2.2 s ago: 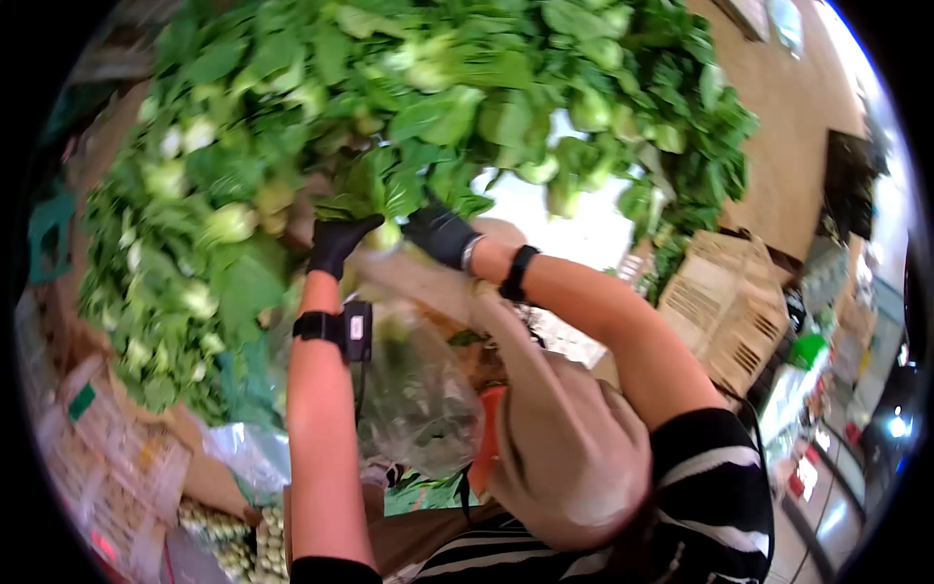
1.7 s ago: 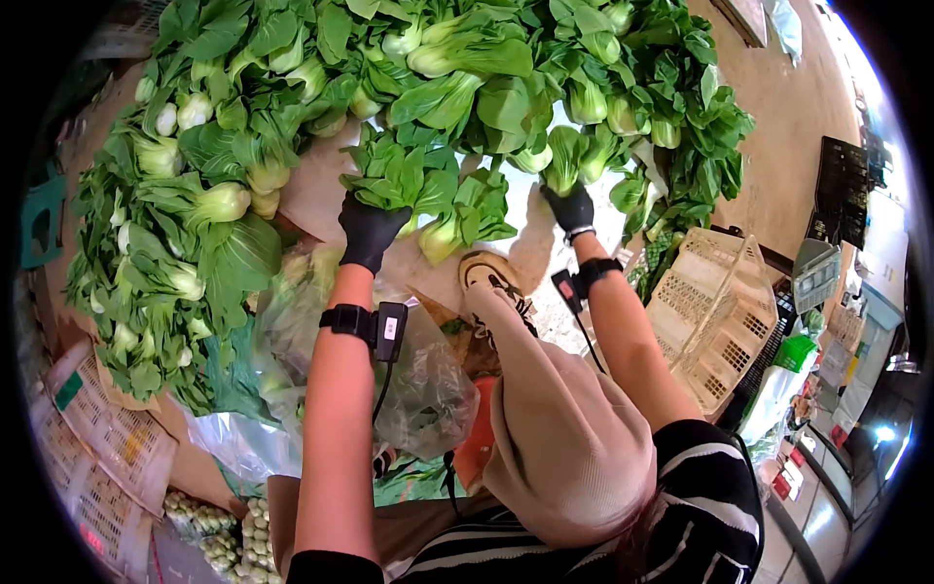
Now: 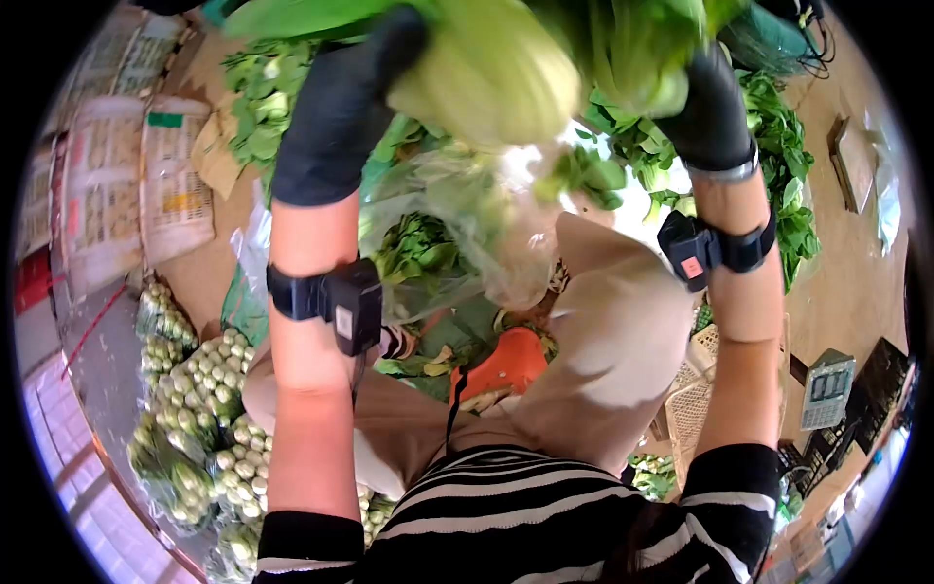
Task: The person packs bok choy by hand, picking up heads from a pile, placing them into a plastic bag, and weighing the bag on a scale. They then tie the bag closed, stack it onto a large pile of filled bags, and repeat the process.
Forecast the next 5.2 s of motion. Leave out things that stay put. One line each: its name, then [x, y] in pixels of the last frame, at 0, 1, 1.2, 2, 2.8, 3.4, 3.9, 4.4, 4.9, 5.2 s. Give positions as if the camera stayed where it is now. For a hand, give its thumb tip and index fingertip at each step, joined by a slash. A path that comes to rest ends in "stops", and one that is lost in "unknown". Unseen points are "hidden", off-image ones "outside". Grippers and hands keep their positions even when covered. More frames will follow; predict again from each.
bunch of bok choy: [511, 61] [431, 232] [426, 225] [460, 199] [449, 234] hidden hidden hidden hidden hidden
bok choy head: [584, 175] [584, 175] [584, 175] [584, 175] [584, 175] [581, 121] [579, 112] [594, 177] [562, 105] [562, 105]
bok choy head: [591, 207] [591, 207] [591, 207] [591, 207] [591, 207] [591, 207] [591, 207] [569, 195] [543, 182] [590, 159]
bunch of bok choy: hidden hidden hidden hidden hidden [617, 64] [631, 93] [626, 96] [638, 89] [639, 86]
left hand: [382, 35]/[419, 8] [423, 205]/[434, 194] [417, 207]/[416, 187] [454, 223]/[438, 190] [431, 230]/[412, 210] [600, 144]/[585, 110] [580, 140]/[567, 126] [581, 233]/[576, 205] [549, 180]/[550, 173] [576, 163]/[576, 142]
right hand: [607, 104]/[612, 31] [456, 235]/[455, 228] [439, 238]/[445, 238] [462, 220]/[451, 201] [535, 68]/[524, 80] [622, 73]/[625, 73] [645, 92]/[638, 73] [633, 98]/[641, 63] [639, 88]/[647, 65] [636, 93]/[655, 61]

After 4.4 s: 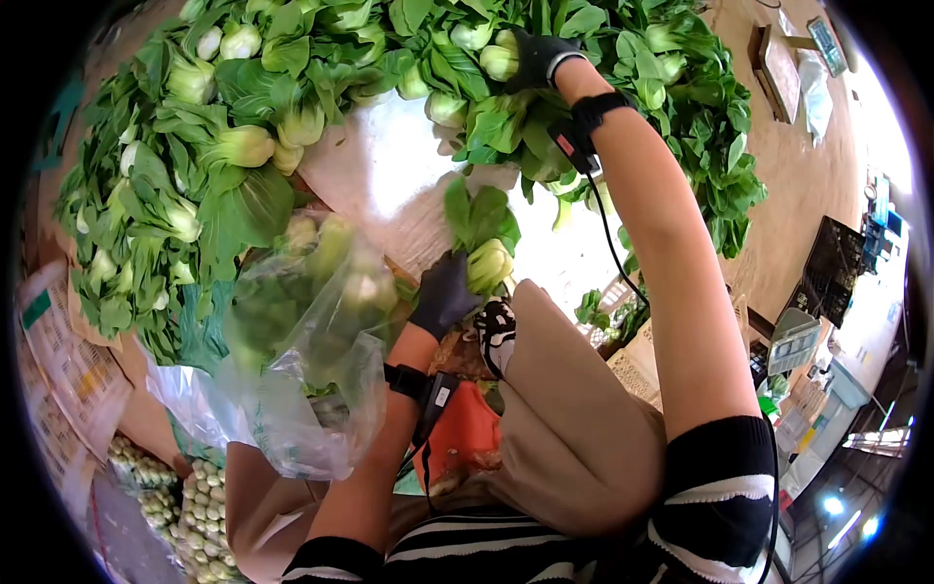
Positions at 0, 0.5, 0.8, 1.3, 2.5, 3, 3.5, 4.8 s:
bok choy head: [482, 241] [404, 156] [404, 156] [404, 156] [287, 215] [384, 162] [446, 176] [193, 376]
bok choy head: [453, 242] [415, 245] [469, 203] [436, 181] [396, 207] [396, 207] hidden hidden
bunch of bok choy: [501, 80] [516, 66] [517, 61] [538, 53] [377, 279] [447, 275] [476, 215] outside
left hand: [482, 289]/[466, 253] [421, 247]/[420, 230] [450, 215]/[442, 186] [434, 191]/[441, 155] [274, 289]/[258, 222] [368, 187]/[395, 137] [447, 193]/[434, 158] outside/[189, 529]
right hand: [511, 83]/[514, 24] [517, 65]/[524, 26] [515, 77]/[536, 17] [534, 57]/[574, 0] [418, 296]/[374, 249] [458, 240]/[445, 250] [487, 227]/[496, 183] unknown

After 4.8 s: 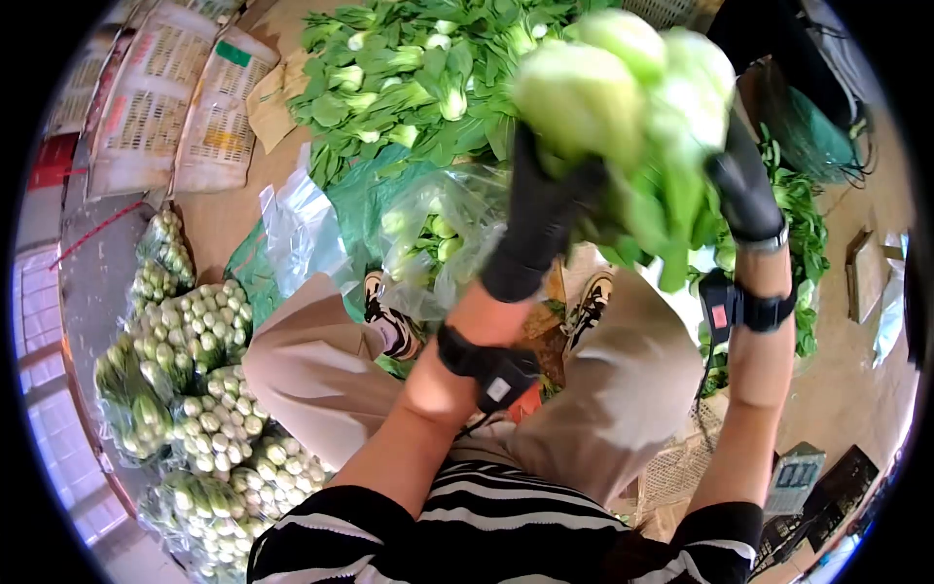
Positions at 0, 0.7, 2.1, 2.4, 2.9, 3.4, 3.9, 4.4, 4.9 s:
clear plastic bag: [438, 241] [438, 241] [438, 241] [438, 241] [438, 241] [474, 211] [497, 222] [459, 240] [468, 250]
bunch of bok choy: [642, 131] [424, 293] [513, 201] [516, 188] [526, 188] [518, 226] [518, 226] [518, 226] hidden
left hand: [587, 159]/[554, 111] [423, 276]/[410, 274] [530, 183]/[526, 153] [522, 176]/[513, 143] [530, 214]/[515, 159] [518, 218]/[518, 176] [482, 216]/[477, 195] [342, 338]/[330, 327] [355, 150]/[366, 135]
right hand: [701, 164]/[672, 87] [456, 289]/[426, 279] [518, 222]/[534, 216] [515, 212]/[535, 205] [516, 176]/[548, 134] [535, 140]/[538, 139] [541, 164]/[543, 173] [557, 197]/[567, 202] [533, 109]/[532, 105]

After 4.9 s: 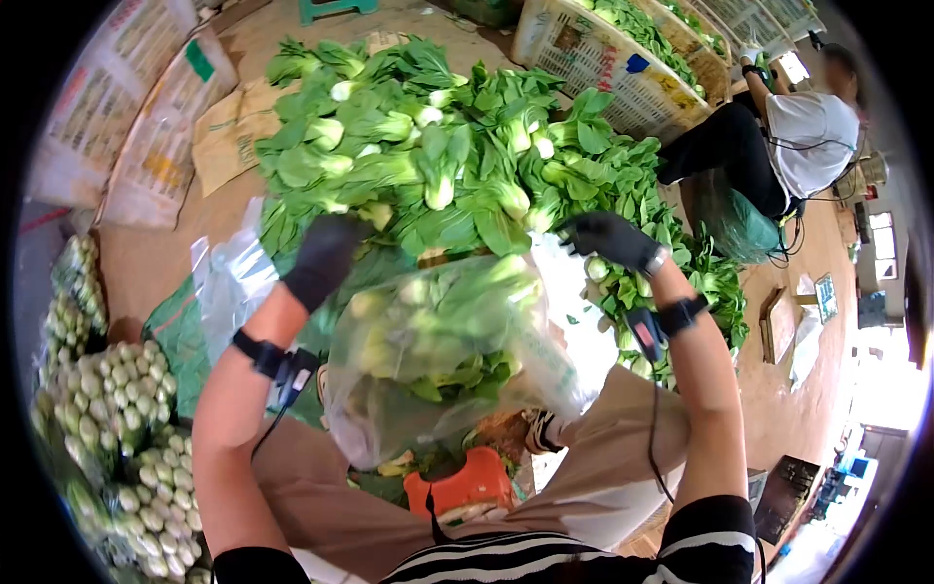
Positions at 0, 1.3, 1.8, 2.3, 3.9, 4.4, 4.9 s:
bunch of bok choy: hidden [391, 164] [378, 180] [391, 168] [427, 146] [377, 220] [459, 456]
left hand: [363, 241]/[377, 224] [402, 217]/[386, 206] [389, 208]/[397, 207] [383, 195]/[389, 189] [410, 164]/[399, 129] [194, 211]/[237, 180] [439, 465]/[448, 450]
right hand: [570, 237]/[562, 228] [424, 178]/[422, 156] [397, 170]/[404, 155] [411, 166]/[408, 160] [457, 142]/[450, 154] [487, 275]/[496, 180] [481, 476]/[467, 459]

